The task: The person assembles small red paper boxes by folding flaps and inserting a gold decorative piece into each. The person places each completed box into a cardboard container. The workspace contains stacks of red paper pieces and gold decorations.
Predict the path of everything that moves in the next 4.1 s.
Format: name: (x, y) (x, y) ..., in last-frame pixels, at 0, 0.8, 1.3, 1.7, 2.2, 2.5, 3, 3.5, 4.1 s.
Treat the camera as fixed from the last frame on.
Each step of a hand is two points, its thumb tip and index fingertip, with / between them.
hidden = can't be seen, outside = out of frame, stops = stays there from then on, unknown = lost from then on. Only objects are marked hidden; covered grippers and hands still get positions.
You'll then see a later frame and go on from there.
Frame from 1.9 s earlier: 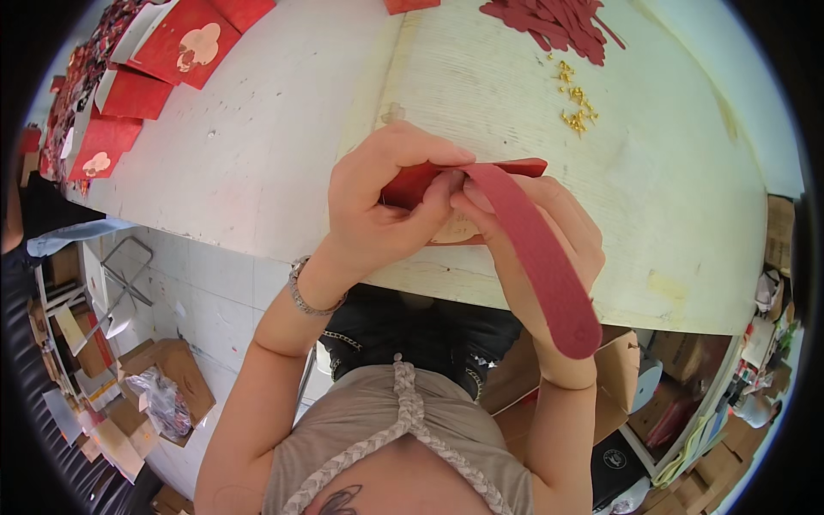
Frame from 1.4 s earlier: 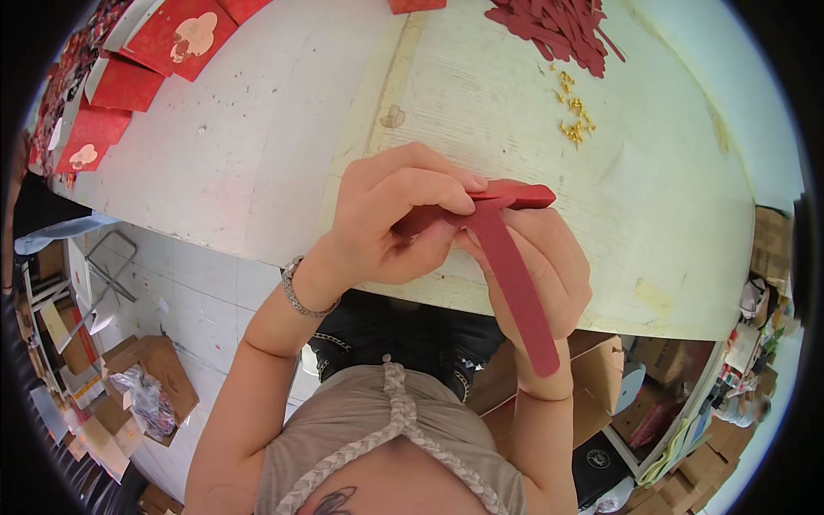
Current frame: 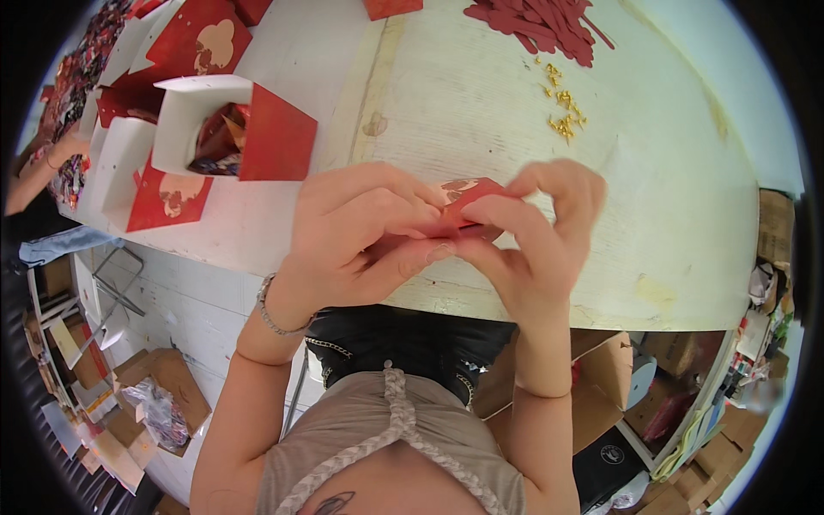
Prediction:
red paper gift box: (461, 209) (444, 190) (443, 190) (438, 194) (442, 194) (461, 205) (439, 227) (441, 245) (491, 296)
dark red handle strip: (451, 229) (395, 193) (395, 205) (392, 247) (404, 256) (411, 263) (420, 235) (474, 225) (545, 277)
left hand: (441, 243)/(425, 224) (398, 168)/(420, 145) (443, 185)/(407, 176) (406, 239)/(422, 213) (416, 234)/(426, 218) (426, 242)/(434, 224) (408, 219)/(421, 149) (430, 225)/(435, 180) (500, 292)/(514, 275)
right hand: (451, 235)/(478, 208) (430, 247)/(468, 224) (430, 238)/(467, 210) (431, 248)/(463, 220) (434, 243)/(463, 226) (449, 239)/(475, 234) (454, 235)/(463, 216) (459, 243)/(482, 220) (516, 273)/(518, 264)

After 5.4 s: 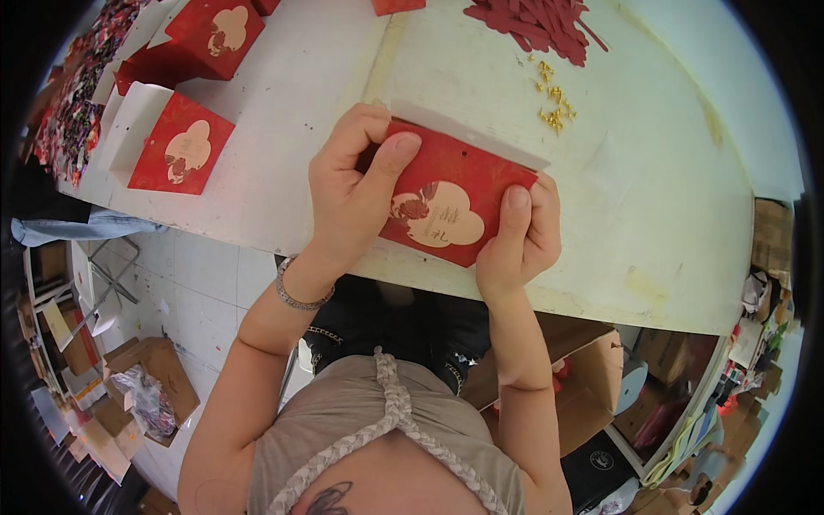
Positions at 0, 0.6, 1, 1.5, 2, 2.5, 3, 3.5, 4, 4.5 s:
red paper gift box: (448, 191) (429, 195) (425, 204) (424, 213) (420, 216) (436, 83) (394, 148) (418, 178) (427, 175) (433, 185)
dark red handle strip: hidden hidden hidden hidden hidden hidden hidden (475, 92) (446, 43) (501, 93)
left hand: (410, 141)/(400, 150) (408, 143)/(411, 125) (417, 133)/(431, 115) (416, 124)/(436, 131) (401, 147)/(422, 136) (448, 170)/(438, 89) (375, 95)/(369, 86) (400, 103)/(412, 95) (413, 122)/(410, 109) (419, 152)/(424, 141)
right hand: (507, 190)/(499, 185) (487, 160)/(493, 139) (495, 151)/(484, 146) (492, 169)/(479, 173) (485, 189)/(472, 176) (445, 139)/(455, 105) (499, 34)/(501, 30) (467, 143)/(447, 126) (541, 84)/(542, 85) (451, 183)/(467, 168)

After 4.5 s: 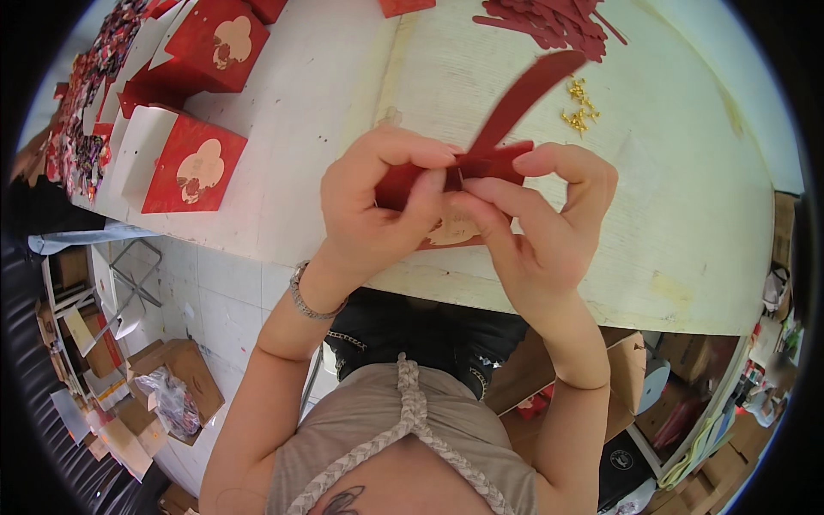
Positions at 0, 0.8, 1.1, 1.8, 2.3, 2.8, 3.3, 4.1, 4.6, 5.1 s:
red paper gift box: (451, 200) (459, 199) (422, 203) (448, 183) (453, 185) (435, 183) (455, 228) (587, 415) hidden hidden
dark red handle strip: (518, 103) (489, 125) (458, 131) (408, 208) (421, 236) (430, 210) (445, 222) hidden hidden hidden
red paper gift box: (184, 161) (184, 161) (184, 161) (184, 161) (184, 161) (184, 161) (184, 161) (226, 166) (452, 213) (451, 208)
small gold pin: (460, 176) (442, 198) (435, 207) (440, 201) hidden hidden hidden hidden hidden hidden
left hand: (434, 169)/(439, 160) (435, 187)/(464, 181) (415, 88)/(474, 71) (411, 191)/(421, 170) (418, 243)/(445, 192) (412, 202)/(418, 189) (425, 221)/(426, 201) (239, 203)/(215, 203) (411, 257)/(379, 200) (427, 157)/(432, 139)
right hand: (469, 200)/(485, 187) (460, 200)/(487, 184) (441, 221)/(470, 201) (447, 238)/(478, 210) (443, 246)/(467, 215) (436, 230)/(455, 198) (451, 236)/(462, 230) (611, 425)/(631, 392) (457, 284)/(507, 239) (499, 180)/(519, 167)

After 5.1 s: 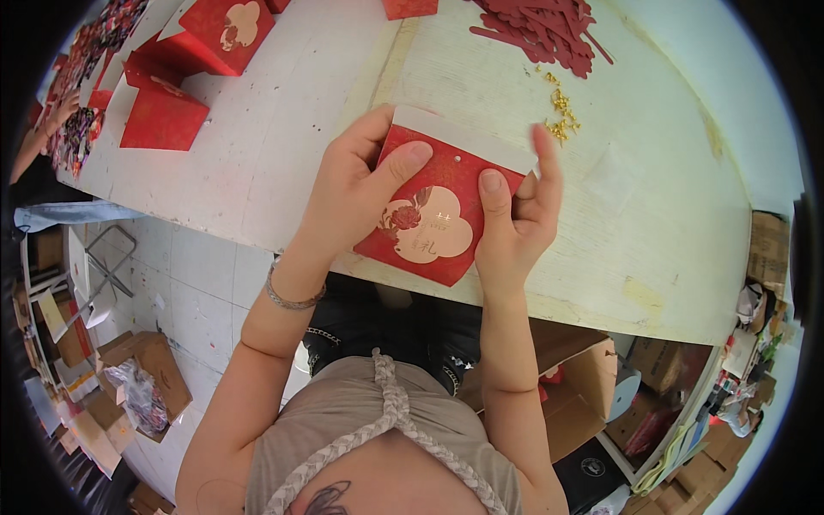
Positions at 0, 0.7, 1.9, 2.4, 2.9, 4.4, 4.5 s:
red paper gift box: (438, 200) (417, 236) (458, 160) (444, 155) (455, 143) (414, 152) (414, 151)
dark red handle strip: hidden hidden hidden (427, 88) (401, 156) (452, 86) (447, 89)
left hand: (422, 147)/(428, 132) (409, 178)/(426, 142) (431, 130)/(451, 126) (429, 119)/(440, 107) (437, 102)/(447, 88) (415, 53)/(485, 39) (408, 53)/(480, 37)
right hand: (487, 175)/(506, 164) (461, 228)/(463, 192) (546, 41)/(550, 46) (460, 105)/(473, 98) (541, 76)/(542, 68) (445, 176)/(472, 154) (443, 179)/(472, 156)

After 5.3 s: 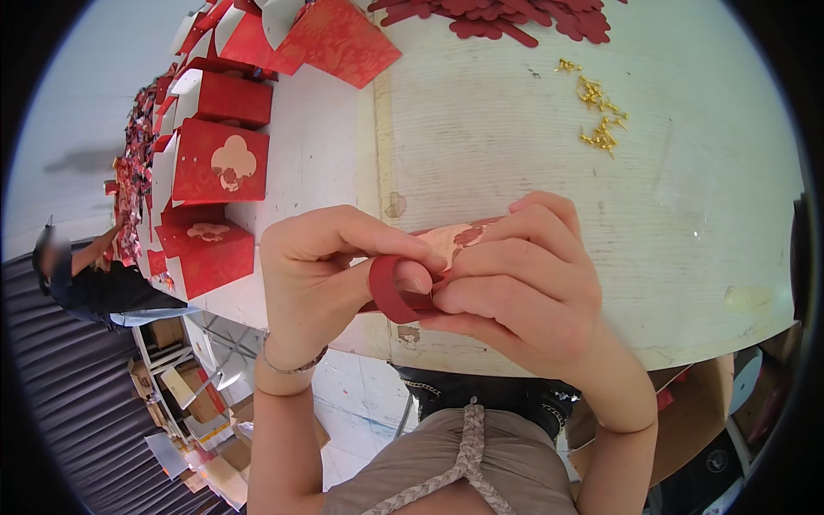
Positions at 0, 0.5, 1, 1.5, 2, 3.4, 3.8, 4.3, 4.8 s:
red paper gift box: (451, 251) (444, 255) (447, 254) (449, 252) (449, 253) (435, 254) (442, 276) (461, 297) (477, 319)
dark red handle strip: (393, 290) (397, 290) (399, 288) (404, 284) (402, 294) (427, 288) (423, 352) (443, 344) (472, 279)
left hand: (438, 275)/(408, 255) (405, 264)/(397, 241) (436, 271)/(413, 254) (418, 256)/(416, 232) (419, 266)/(412, 246) (426, 289)/(427, 276) (420, 313)/(428, 313) (435, 323)/(433, 317) (450, 299)/(442, 289)
right hand: (434, 324)/(459, 293) (450, 322)/(473, 295) (451, 319)/(473, 291) (454, 320)/(471, 291) (451, 320)/(470, 290) (448, 313)/(464, 292) (459, 340)/(468, 338) (475, 342)/(492, 345) (471, 303)/(482, 301)

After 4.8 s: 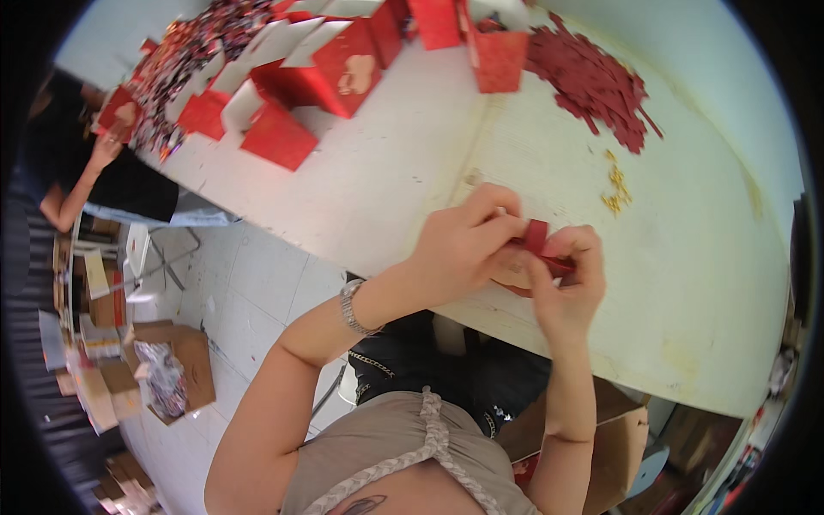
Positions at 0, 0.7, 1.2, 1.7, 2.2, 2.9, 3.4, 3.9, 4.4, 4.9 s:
red paper gift box: (270, 129) (426, 177) (531, 233) (521, 251) (498, 269) (531, 200) (505, 204) (514, 210) (501, 249) (516, 241)
dark red handle strip: hidden hidden hidden hidden hidden hidden hidden (637, 121) (491, 178) (506, 162)
left hand: (504, 250)/(513, 234) (448, 218)/(434, 206) (492, 229)/(497, 191) (512, 206)/(497, 198) (497, 210)/(507, 204) (505, 201)/(507, 164) (499, 177)/(504, 166) (506, 172)/(514, 164) (502, 208)/(505, 203) (517, 201)/(514, 193)
right hand: (521, 256)/(543, 248) (537, 369)/(578, 338) (537, 281)/(573, 258) (556, 238)/(584, 225) (549, 238)/(546, 237) (541, 227)/(551, 203) (627, 119)/(628, 107) (617, 145)/(622, 134) (539, 199)/(544, 188) (634, 225)/(636, 221)

